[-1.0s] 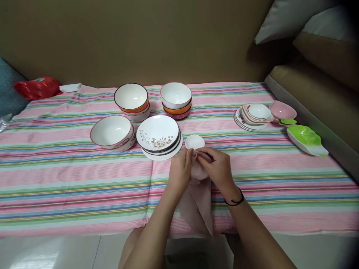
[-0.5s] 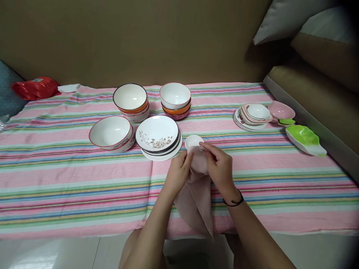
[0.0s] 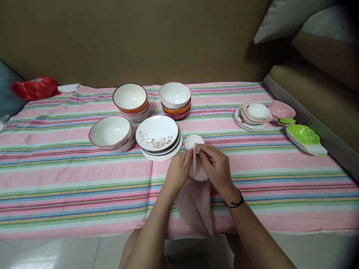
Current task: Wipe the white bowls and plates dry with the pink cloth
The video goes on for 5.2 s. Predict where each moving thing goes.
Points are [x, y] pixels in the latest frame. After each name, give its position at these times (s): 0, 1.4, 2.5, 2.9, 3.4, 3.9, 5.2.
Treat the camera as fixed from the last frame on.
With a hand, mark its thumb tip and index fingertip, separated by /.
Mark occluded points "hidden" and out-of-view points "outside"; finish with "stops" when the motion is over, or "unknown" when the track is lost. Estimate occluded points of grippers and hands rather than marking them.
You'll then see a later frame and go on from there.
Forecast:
small white bowl: hidden hidden [184, 148] [188, 152] [191, 153] [190, 151] [199, 148]
left hand: [193, 149]/[195, 162] [184, 148]/[187, 155] [184, 148]/[184, 148] [192, 156]/[188, 146] [193, 155]/[184, 142] [195, 156]/[193, 152] [191, 151]/[196, 151]
right hand: [202, 152]/[195, 146] [201, 151]/[199, 150] [206, 149]/[205, 139] [203, 151]/[199, 148] [205, 150]/[202, 150] [201, 154]/[201, 144] [198, 152]/[203, 142]

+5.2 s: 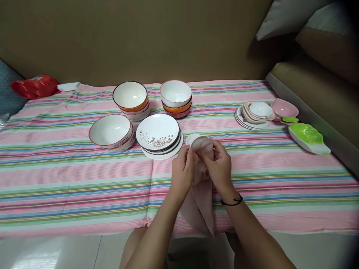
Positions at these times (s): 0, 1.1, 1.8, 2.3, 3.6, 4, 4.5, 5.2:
left hand: [192, 149]/[197, 150] [189, 149]/[189, 162] [191, 147]/[186, 144] [190, 148]/[188, 143] [192, 149]/[192, 143] [192, 148]/[194, 143] [196, 151]/[198, 145] [194, 150]/[196, 142]
right hand: [199, 151]/[205, 141] [203, 150]/[198, 144] [202, 149]/[209, 160] [204, 148]/[210, 158] [207, 148]/[204, 141] [206, 147]/[213, 161] [199, 150]/[209, 155] [196, 154]/[206, 146]

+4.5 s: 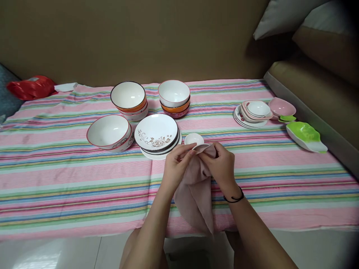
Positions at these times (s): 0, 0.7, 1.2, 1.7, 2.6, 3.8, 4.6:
left hand: [194, 151]/[197, 145] [192, 149]/[194, 142] [199, 155]/[199, 146] [196, 152]/[195, 143] [202, 156]/[201, 146] stops
right hand: [197, 150]/[207, 154] [195, 153]/[205, 146] [207, 145]/[209, 148] [201, 151]/[206, 143] [208, 147]/[211, 154] [199, 152]/[204, 150] [210, 149]/[204, 149]

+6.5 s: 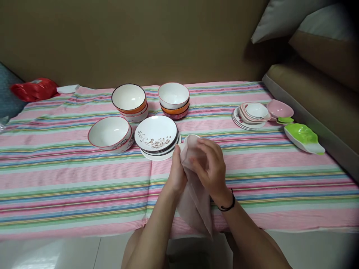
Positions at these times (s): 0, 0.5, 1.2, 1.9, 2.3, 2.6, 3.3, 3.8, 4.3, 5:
small white bowl: [187, 152] [186, 150] [194, 153] [195, 152] [196, 152] [193, 152] [196, 152] [195, 151] [197, 152] [192, 149]
left hand: [178, 144]/[198, 142] [191, 148]/[197, 141] [188, 146]/[196, 141] [189, 147]/[193, 137] [192, 148]/[196, 137] [185, 147]/[190, 137] [190, 147]/[195, 137] [189, 147]/[193, 136] [191, 148]/[196, 137] [183, 145]/[187, 134]
right hand: [193, 158]/[195, 144] [190, 159]/[189, 137] [203, 149]/[198, 138] [195, 159]/[197, 138] [205, 146]/[199, 139] [195, 159]/[195, 139] [203, 150]/[200, 139] [194, 154]/[196, 136] [207, 144]/[201, 141] [194, 161]/[197, 135]

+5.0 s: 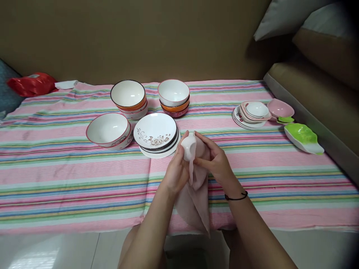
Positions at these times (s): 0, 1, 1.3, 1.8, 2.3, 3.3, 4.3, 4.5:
small white bowl: [191, 147] [190, 148] [190, 147] [197, 149] [198, 150] [192, 150] [197, 153] [198, 153]
left hand: [182, 143]/[186, 132] [179, 141]/[184, 130] [181, 142]/[185, 131] [191, 147]/[199, 136] [193, 148]/[199, 136] [181, 142]/[190, 133] [191, 146]/[199, 137] [195, 148]/[202, 139]
right hand: [193, 159]/[196, 133] [204, 146]/[200, 134] [191, 157]/[196, 134] [198, 150]/[200, 139] [205, 145]/[202, 144] [196, 159]/[197, 136] [207, 147]/[205, 143] [204, 148]/[202, 145]

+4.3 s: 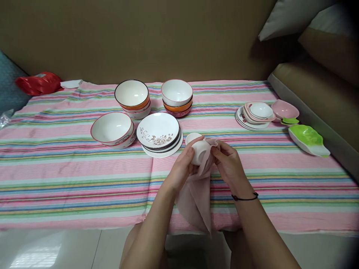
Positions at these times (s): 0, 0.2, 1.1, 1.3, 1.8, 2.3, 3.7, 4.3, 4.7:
pink cloth: [197, 187] [197, 187] [198, 187] [197, 186] [195, 186] [218, 174] [221, 224] stops
small white bowl: [200, 152] [201, 153] [198, 152] [196, 151] [187, 148] [181, 153] outside hidden hidden
left hand: [194, 145]/[202, 137] [198, 148]/[206, 139] [193, 145]/[200, 137] [193, 144]/[200, 137] [176, 141]/[184, 131] [168, 144]/[180, 134] outside unknown
right hand: [210, 147]/[208, 143] [207, 148]/[205, 145] [202, 153]/[204, 140] [198, 158]/[202, 139] [219, 148]/[218, 143] [277, 143]/[267, 135] unknown

